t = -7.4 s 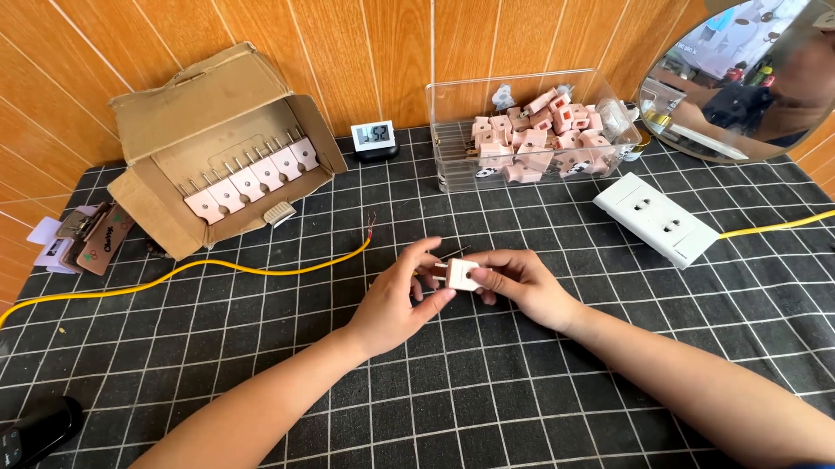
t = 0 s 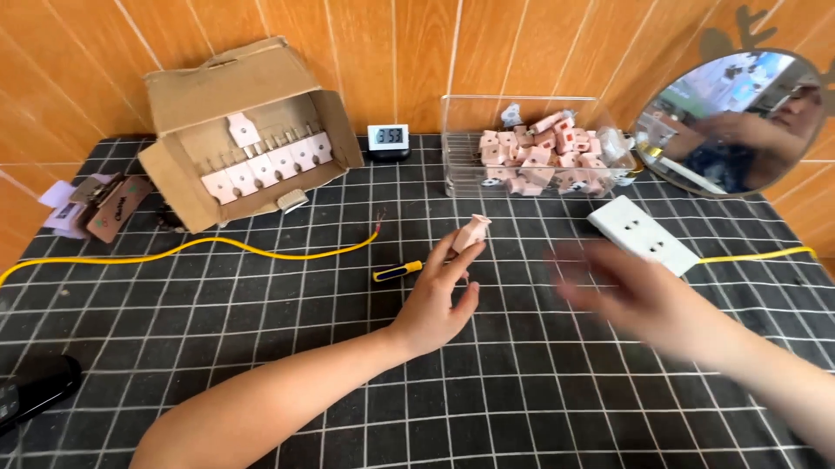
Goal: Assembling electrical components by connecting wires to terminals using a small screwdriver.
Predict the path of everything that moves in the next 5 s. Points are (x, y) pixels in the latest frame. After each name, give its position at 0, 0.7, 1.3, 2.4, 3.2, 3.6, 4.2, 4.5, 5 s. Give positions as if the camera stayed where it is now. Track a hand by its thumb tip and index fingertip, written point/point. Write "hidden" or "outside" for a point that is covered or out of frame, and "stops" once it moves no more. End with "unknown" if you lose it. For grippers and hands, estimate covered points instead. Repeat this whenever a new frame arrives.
yellow and blue screwdriver: (412, 267) (431, 248) (441, 251) (441, 248) (437, 255) (432, 250) stops
pink two-pin plug: (471, 234) (499, 250) (490, 248) (493, 235) stops
left hand: (475, 287)/(484, 248) (413, 278)/(425, 256) (434, 266)/(441, 247) (427, 266)/(449, 259) (418, 251)/(434, 248) (416, 247)/(428, 243) (429, 253)/(435, 234) (422, 247)/(428, 230) (425, 251)/(429, 229)
right hand: (567, 307)/(551, 263) (510, 230)/(482, 236) (488, 249)/(473, 241) (508, 239)/(485, 229) (505, 239)/(499, 216) (503, 240)/(497, 220) stops

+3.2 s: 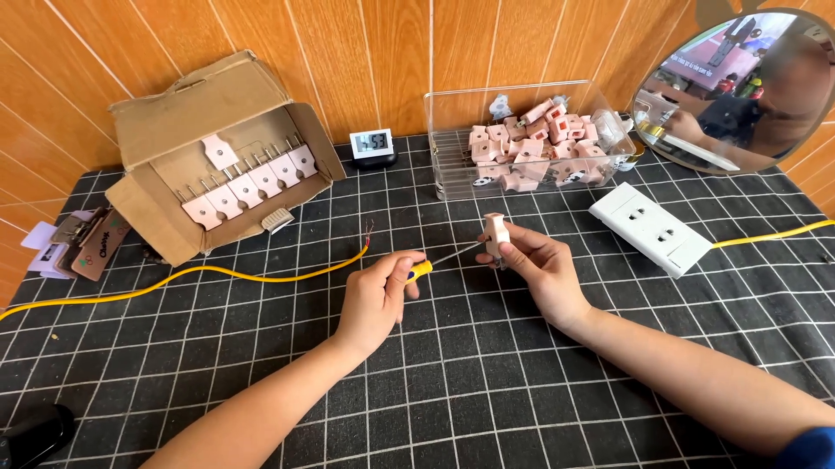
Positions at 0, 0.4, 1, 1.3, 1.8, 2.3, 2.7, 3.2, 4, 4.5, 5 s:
left hand: (407, 263)/(424, 258) (404, 258)/(418, 253) (418, 265)/(423, 243) (410, 258)/(416, 239) (414, 262)/(417, 239) (413, 260)/(419, 253) (406, 254)/(416, 255) (404, 252)/(413, 248) (403, 250)/(416, 255) (425, 268)/(428, 256) (426, 271)/(428, 258)

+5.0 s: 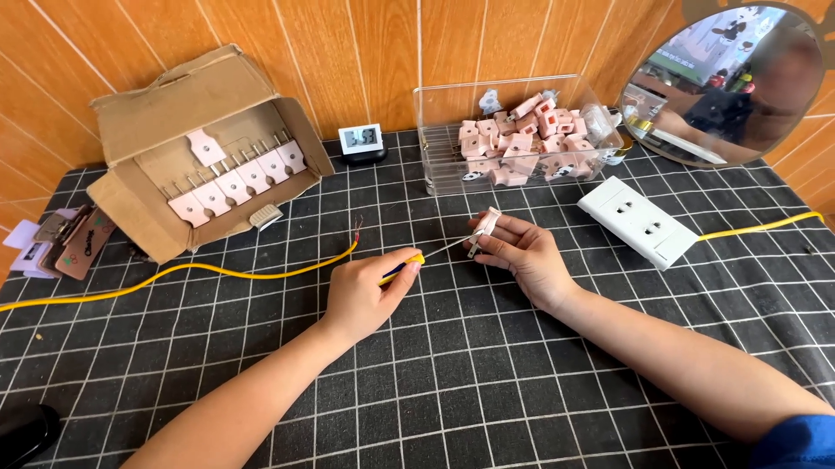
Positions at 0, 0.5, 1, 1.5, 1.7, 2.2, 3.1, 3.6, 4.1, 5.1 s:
left hand: (415, 266)/(417, 253) (414, 265)/(421, 251) (413, 264)/(421, 249) (412, 270)/(422, 253) (415, 267)/(423, 250) (405, 259)/(410, 237) (405, 256)/(408, 231) (398, 252)/(410, 247) (398, 252)/(409, 246) (390, 250)/(400, 246)
right hand: (476, 240)/(476, 214) (482, 239)/(477, 212) (511, 239)/(473, 220) (506, 243)/(473, 220) (501, 242)/(477, 218) (487, 247)/(481, 217) (483, 245)/(477, 217) (486, 252)/(477, 225) (482, 234)/(476, 229) (482, 239)/(471, 243)

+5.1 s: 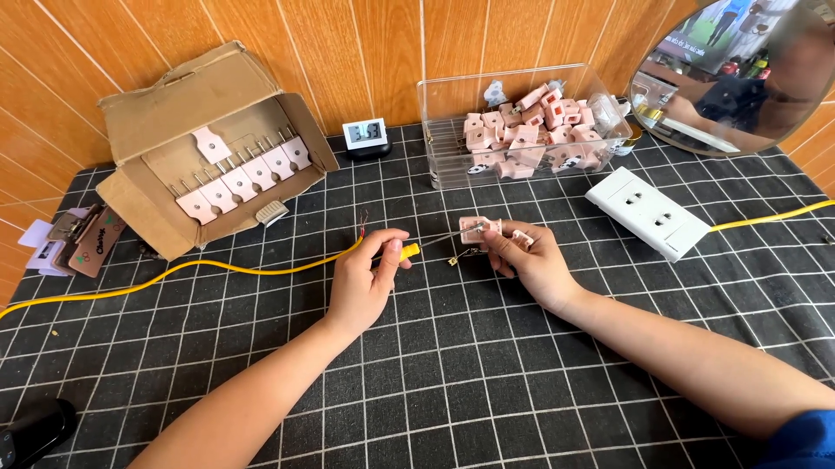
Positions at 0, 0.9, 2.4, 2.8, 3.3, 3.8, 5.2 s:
pink two-pin plug: (491, 232) (513, 217) (514, 205) stops
left hand: (395, 244)/(406, 239) (392, 240)/(402, 233) (392, 243)/(404, 235) (422, 259)/(423, 245) (416, 253)/(422, 240) (418, 257)/(429, 251) (418, 254)/(423, 241)
right hand: (488, 231)/(477, 236) (505, 218)/(512, 181) (474, 270)/(470, 267) (486, 243)/(481, 239) (491, 230)/(488, 227) stops

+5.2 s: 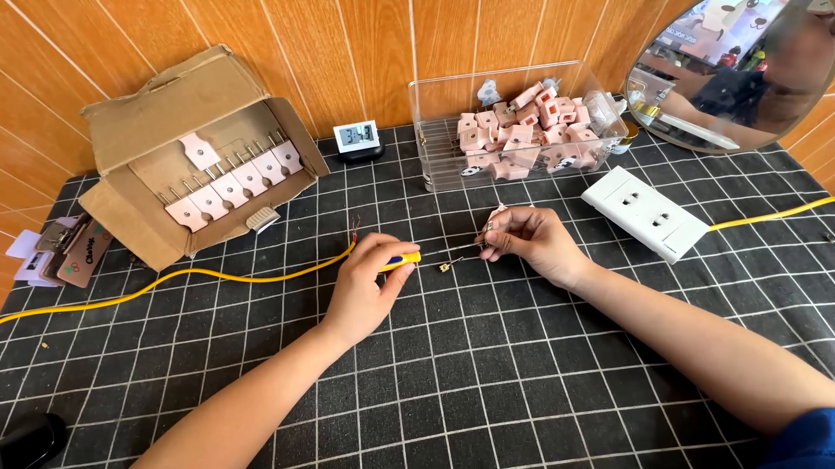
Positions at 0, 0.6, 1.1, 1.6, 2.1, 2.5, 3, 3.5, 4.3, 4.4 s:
yellow and blue screwdriver: (412, 258) (414, 264) (410, 265) (420, 297) (419, 296) (411, 282) (410, 282) (403, 253) (413, 259) (413, 258)
metal plug pin with terminal: (483, 241) (485, 242) (481, 243) (469, 257) (473, 253) stops
metal plug pin with terminal: (450, 263) (450, 263) (450, 263) (450, 263) (460, 271) (461, 278) (462, 287) (480, 241) (489, 238) (489, 237)
left hand: (411, 261)/(416, 247) (412, 261)/(416, 253) (409, 258)/(414, 251) (421, 296)/(426, 289) (422, 294)/(426, 287) (415, 283)/(419, 272) (414, 281)/(417, 271) (406, 261)/(404, 244) (408, 263)/(417, 249) (407, 262)/(417, 249)
right hand: (485, 235)/(484, 233) (484, 239)/(482, 236) (482, 241)/(479, 238) (470, 264)/(462, 254) (473, 271)/(466, 273) (468, 298)/(465, 291) (473, 292)/(459, 292) (482, 247)/(480, 244) (491, 230)/(487, 228) (491, 231)/(487, 228)

